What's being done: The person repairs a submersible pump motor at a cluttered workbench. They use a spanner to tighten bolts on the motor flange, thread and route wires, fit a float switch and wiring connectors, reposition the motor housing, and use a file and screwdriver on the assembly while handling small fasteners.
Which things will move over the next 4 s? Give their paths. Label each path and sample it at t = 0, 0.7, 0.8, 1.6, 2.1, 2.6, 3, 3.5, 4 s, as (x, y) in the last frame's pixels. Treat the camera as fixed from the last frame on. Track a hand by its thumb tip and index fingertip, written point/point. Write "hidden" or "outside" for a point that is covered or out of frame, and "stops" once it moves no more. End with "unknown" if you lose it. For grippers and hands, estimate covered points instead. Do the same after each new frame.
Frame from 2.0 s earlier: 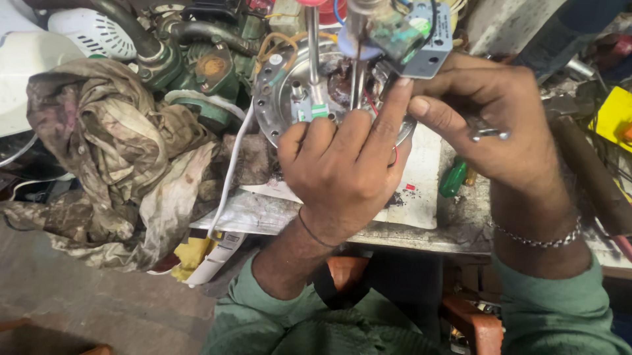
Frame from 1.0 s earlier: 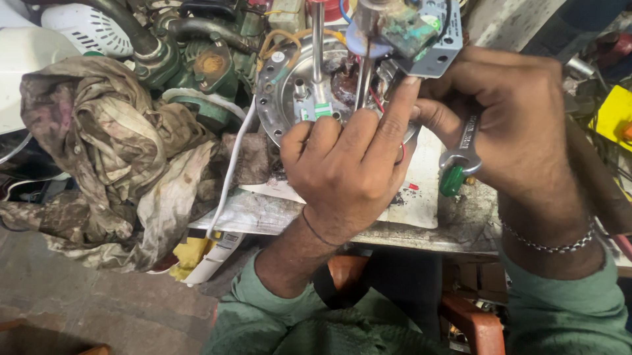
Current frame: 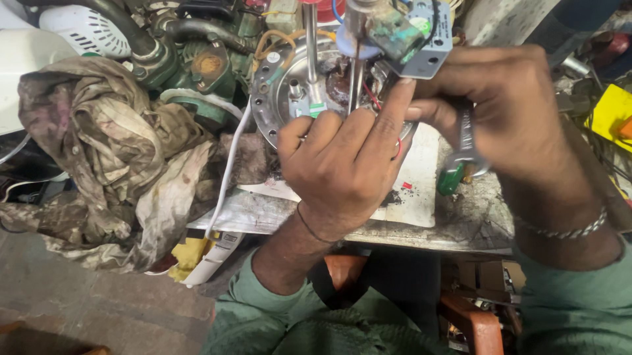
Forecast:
left hand: (403, 113)/(403, 75) (383, 114)/(401, 70) (393, 114)/(395, 78) (375, 114)/(396, 76) (389, 114)/(391, 80) (380, 103)/(394, 76) (376, 110)/(396, 74) (367, 115)/(396, 76) (370, 111)/(396, 74)
right hand: (397, 107)/(405, 82) (411, 127)/(422, 78) (415, 123)/(426, 81) (404, 118)/(423, 73) (404, 117)/(422, 79) (411, 110)/(431, 84) (415, 117)/(424, 92) (415, 117)/(416, 91) (410, 112)/(407, 86)

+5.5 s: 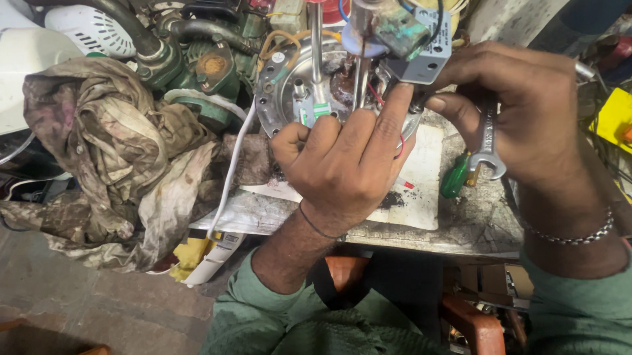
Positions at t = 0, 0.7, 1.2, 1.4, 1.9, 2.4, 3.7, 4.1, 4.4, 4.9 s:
silver open-ended spanner: (489, 123) (480, 143) (497, 145) (502, 149) (530, 173) (512, 184) (485, 195) (499, 225) (509, 237) (495, 233)
small steel hex bolt: hidden (419, 93) (446, 113) (450, 113) (475, 137) (452, 140) (422, 174) (435, 185) (444, 201) (435, 191)
left hand: (382, 114)/(402, 77) (382, 118)/(396, 80) (378, 122)/(395, 84) (392, 116)/(393, 86) (386, 125)/(392, 85) (400, 137)/(384, 89) (412, 173)/(415, 171) (408, 217)/(424, 215) (408, 204)/(421, 191) (418, 195)/(421, 179)
right hand: (428, 95)/(439, 78) (427, 118)/(423, 91) (453, 127)/(447, 103) (456, 129)/(456, 104) (485, 143)/(481, 131) (457, 157)/(465, 127) (424, 183)/(418, 173) (441, 195)/(442, 170) (452, 202)/(447, 189) (438, 194)/(441, 179)

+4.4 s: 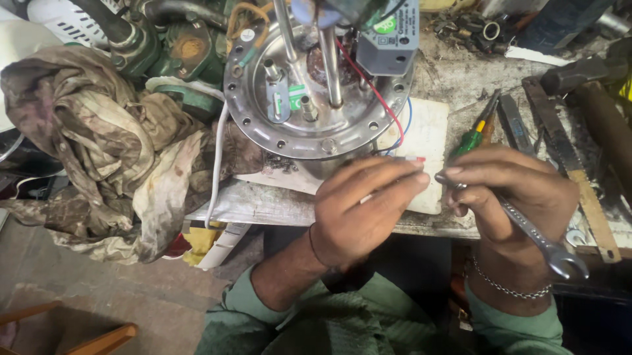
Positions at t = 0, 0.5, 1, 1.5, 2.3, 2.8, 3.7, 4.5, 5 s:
silver open-ended spanner: (520, 221) (505, 217) (501, 212) (495, 209) (483, 222) (477, 216) (490, 212) (495, 146) (488, 146)
small steel hex bolt: (449, 182) (439, 173) (436, 169) (444, 171) (438, 175) (434, 174) (433, 178) (273, 173) hidden
left hand: (409, 187)/(421, 174) (420, 178)/(422, 161) (418, 177)/(425, 155) (429, 186)/(435, 169) (419, 188)/(422, 171) (417, 184)/(420, 167) (414, 187)/(419, 169) (280, 170)/(274, 158) (320, 181)/(262, 116)
right hand: (458, 184)/(453, 170) (442, 176)/(446, 159) (445, 169)/(451, 154) (454, 159)/(454, 166) (442, 188)/(449, 171) (434, 187)/(447, 167) (434, 178)/(445, 181) (493, 150)/(490, 139) (454, 141)/(466, 102)

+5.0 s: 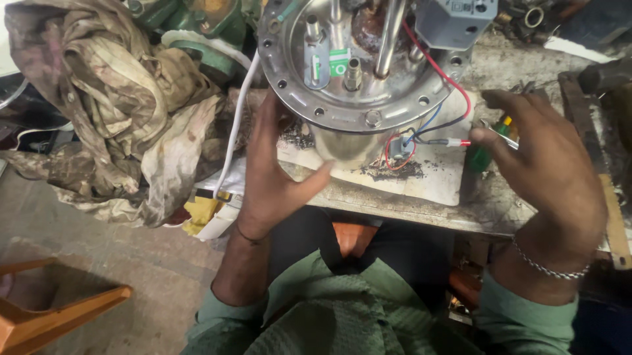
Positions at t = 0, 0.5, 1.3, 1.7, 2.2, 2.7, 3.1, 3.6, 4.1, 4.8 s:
steel flanged motor housing: (364, 51) (372, 40) (378, 38) (377, 48) (378, 47) (367, 52) (360, 50) (369, 44) (378, 40) (380, 38)
silver open-ended spanner: (512, 142) (513, 148) (513, 148) (513, 148) (513, 148) (513, 148) (520, 141) (530, 131) (467, 123) (459, 110)
small steel hex bolt: (373, 118) (373, 118) (373, 118) (373, 118) (373, 118) (373, 118) (373, 118) (373, 118) (439, 92) (439, 89)
left hand: (334, 163)/(282, 88) (418, 125)/(354, 47) (412, 110)/(334, 37) (413, 129)/(350, 56) (408, 133)/(298, 82) (391, 129)/(379, 107) (409, 109)/(393, 89) (419, 111)/(406, 81) (438, 102)/(422, 74) (438, 103)/(424, 76)
right hand: (477, 134)/(495, 94) (428, 59)/(419, 13) (387, 10)/outside (378, 26)/(376, 13) (367, 31)/(367, 16) (513, 74)/(517, 54) (509, 156)/(524, 136) (517, 144)/(529, 100) (471, 149)/(471, 114) (464, 141)/(468, 109)

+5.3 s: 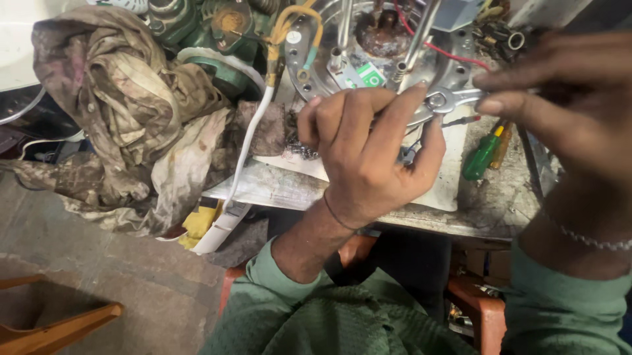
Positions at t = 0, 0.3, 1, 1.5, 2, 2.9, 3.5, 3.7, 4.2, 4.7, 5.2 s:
silver open-ended spanner: (478, 96) (460, 139) (473, 118) (485, 101) (473, 80) (486, 86) (461, 154) (475, 134) (490, 60) (494, 122) (472, 131)
left hand: (435, 112)/(423, 87) (432, 121)/(423, 93) (427, 115)/(403, 85) (429, 117)/(391, 106) (423, 120)/(385, 111) (405, 131)/(423, 124) (416, 110)/(431, 144) (414, 116)/(426, 143) (416, 121)/(440, 135) (420, 114)/(434, 137) (415, 111)/(435, 135)
right hand: (485, 104)/(487, 79) (465, 163)/(475, 135) (473, 134)/(465, 96) (481, 103)/(466, 68) (493, 87)/(489, 71) (510, 89)/(516, 75) (465, 181)/(488, 169) (489, 156)/(504, 139) (525, 38)/(530, 44) (519, 156)/(525, 122) (490, 172)/(494, 140)

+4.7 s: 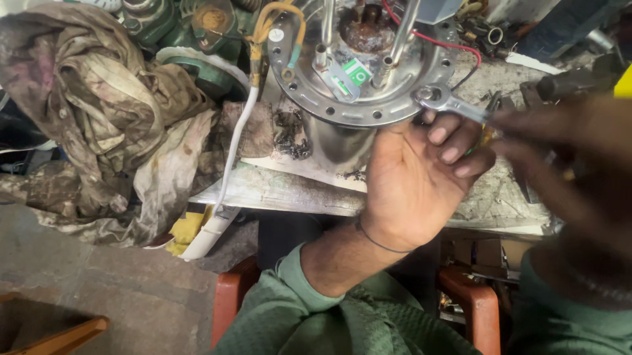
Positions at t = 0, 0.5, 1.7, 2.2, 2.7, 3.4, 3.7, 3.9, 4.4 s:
silver open-ended spanner: (478, 115) (457, 126) (465, 78) (489, 91) (497, 97) (487, 104) (495, 104) (483, 96) (500, 92)
small steel hex bolt: (427, 94) (418, 90) (415, 97) (417, 97) (420, 98) (414, 99) (416, 99) hidden hidden
left hand: (407, 110)/(421, 133) (402, 106)/(422, 130) (403, 113)/(421, 145) (405, 111)/(425, 148) (406, 116)/(429, 150) (404, 114)/(427, 146) (407, 112)/(423, 149) (405, 108)/(422, 147) (404, 107)/(423, 142)
right hand: (502, 148)/(507, 115) (476, 165)/(479, 134) (426, 99)/(436, 77) (436, 108)/(426, 78) (425, 112)/(418, 81) (430, 108)/(415, 82) (428, 104)/(408, 81) (422, 104)/(413, 78) (427, 110)/(418, 72)

